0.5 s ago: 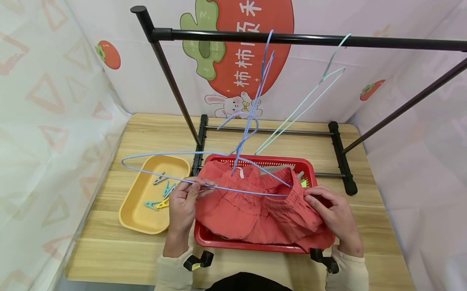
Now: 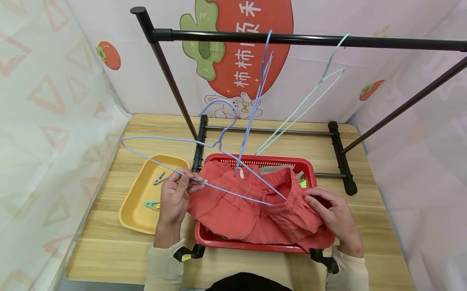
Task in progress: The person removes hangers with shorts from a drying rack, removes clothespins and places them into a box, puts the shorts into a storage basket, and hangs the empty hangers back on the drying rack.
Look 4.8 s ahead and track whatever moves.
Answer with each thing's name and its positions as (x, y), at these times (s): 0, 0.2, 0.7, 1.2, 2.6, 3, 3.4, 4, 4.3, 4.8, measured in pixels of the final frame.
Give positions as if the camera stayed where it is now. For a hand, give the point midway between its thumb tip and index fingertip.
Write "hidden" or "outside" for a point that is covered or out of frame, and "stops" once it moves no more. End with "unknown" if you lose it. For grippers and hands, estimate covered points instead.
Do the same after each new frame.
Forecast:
blue wire hanger: (207, 164) (201, 165) (199, 161) (215, 161) (230, 122) (217, 122) (227, 111) stops
left hand: (189, 177) (185, 175) (185, 167) (205, 162) (216, 120) (215, 121) (210, 125) (202, 168) (199, 184) (201, 192)
right hand: (306, 198) (307, 198) (308, 198) (309, 197) (309, 196) (311, 196) (313, 197) (327, 207) (324, 214) (323, 213)

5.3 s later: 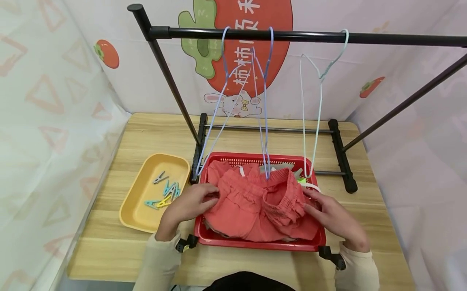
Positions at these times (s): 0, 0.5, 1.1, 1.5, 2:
left hand: (217, 201) (223, 211) (221, 198) (215, 198) unknown
right hand: (302, 198) (290, 206) (309, 191) (324, 190) unknown

